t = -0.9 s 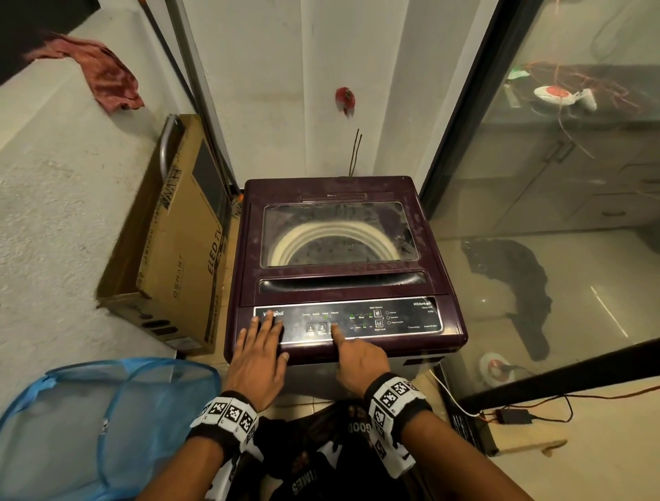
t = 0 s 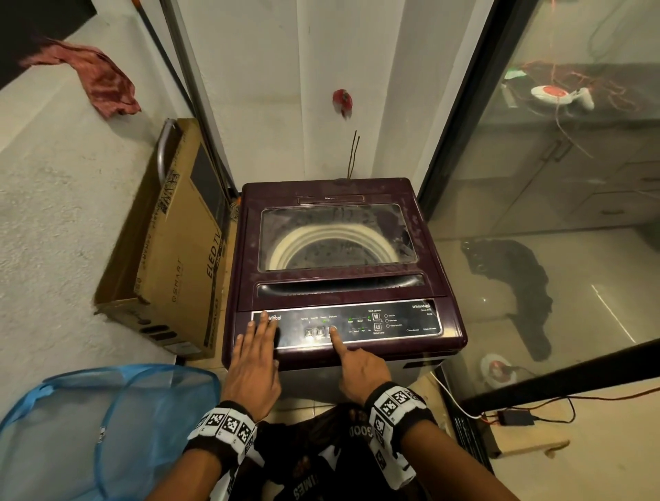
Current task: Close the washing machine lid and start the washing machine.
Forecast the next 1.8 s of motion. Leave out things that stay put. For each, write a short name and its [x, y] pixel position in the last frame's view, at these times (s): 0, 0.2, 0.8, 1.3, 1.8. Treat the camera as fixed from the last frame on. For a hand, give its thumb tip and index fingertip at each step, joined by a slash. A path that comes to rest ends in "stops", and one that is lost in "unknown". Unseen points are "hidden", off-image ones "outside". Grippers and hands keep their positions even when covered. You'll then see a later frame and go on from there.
right hand: [346, 373]/[333, 324] [339, 364]/[335, 327] [359, 361]/[357, 359] [363, 373]/[356, 339] [363, 370]/[357, 343]

